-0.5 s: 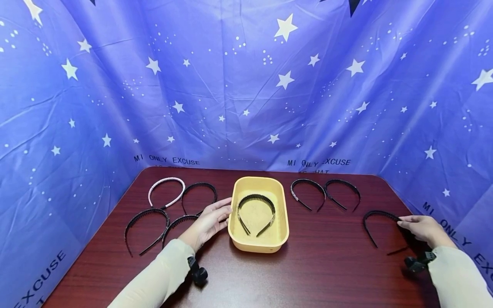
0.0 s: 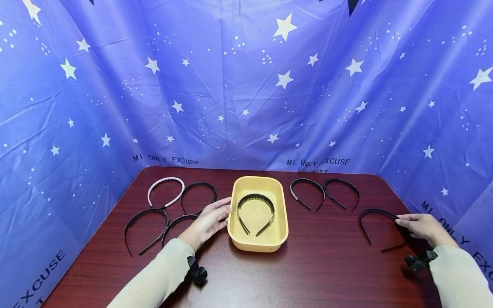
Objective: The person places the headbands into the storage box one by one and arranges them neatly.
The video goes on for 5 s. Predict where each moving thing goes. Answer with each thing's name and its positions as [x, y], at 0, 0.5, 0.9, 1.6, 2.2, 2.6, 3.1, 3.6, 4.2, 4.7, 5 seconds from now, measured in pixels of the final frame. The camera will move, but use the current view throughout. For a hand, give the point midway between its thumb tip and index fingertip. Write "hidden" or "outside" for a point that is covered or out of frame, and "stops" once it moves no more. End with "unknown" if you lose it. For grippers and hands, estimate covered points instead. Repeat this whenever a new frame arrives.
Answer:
black toothed headband: hidden [378, 223] [372, 217] [359, 207] [341, 200] [334, 197] [313, 194] [295, 192] [279, 196] [269, 200] [265, 204]

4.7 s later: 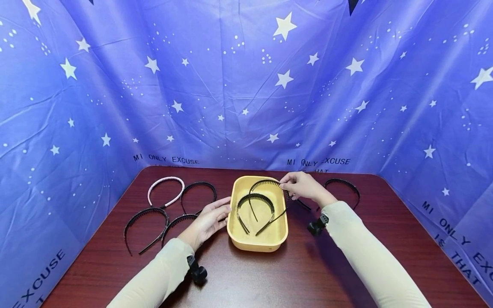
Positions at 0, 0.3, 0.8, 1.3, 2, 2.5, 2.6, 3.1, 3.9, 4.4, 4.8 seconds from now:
black toothed headband: [269, 200] [265, 204] [260, 206] [257, 208] stops
right hand: [284, 186] [280, 189] [275, 192] [271, 193] stops

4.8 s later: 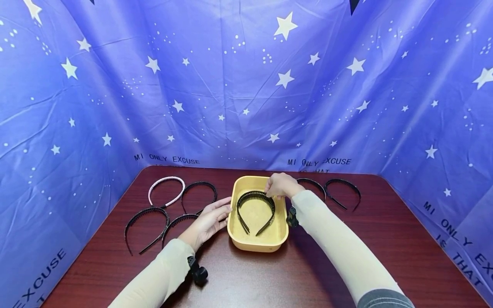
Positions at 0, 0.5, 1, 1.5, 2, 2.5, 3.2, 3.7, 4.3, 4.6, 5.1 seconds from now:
right hand: [270, 196] [271, 196] [274, 188] [287, 182] [301, 180] [315, 181] [322, 182] stops

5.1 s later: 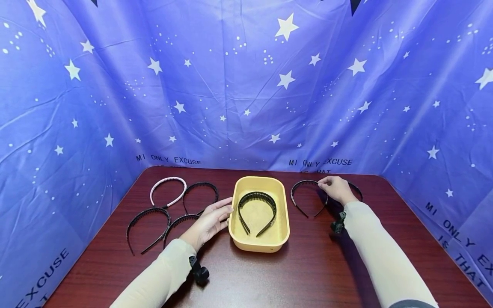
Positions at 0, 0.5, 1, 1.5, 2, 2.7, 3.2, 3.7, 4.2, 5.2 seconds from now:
black headband with silver side decorations: [310, 197] [310, 197] [311, 197] [312, 194] [312, 191] [301, 190] [291, 191] [280, 195] [271, 198] [259, 204]
right hand: [323, 185] [324, 184] [324, 183] [325, 181] [326, 177] [316, 178] [305, 180] [295, 182] [287, 185] [274, 190]

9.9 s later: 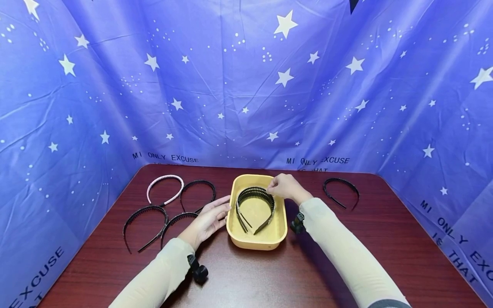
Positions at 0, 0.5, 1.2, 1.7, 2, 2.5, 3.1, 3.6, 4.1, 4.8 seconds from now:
right hand: [272, 192] [275, 193] [275, 193] [273, 191] [280, 186] [305, 182] [333, 176] [350, 180] [357, 187] [362, 192]

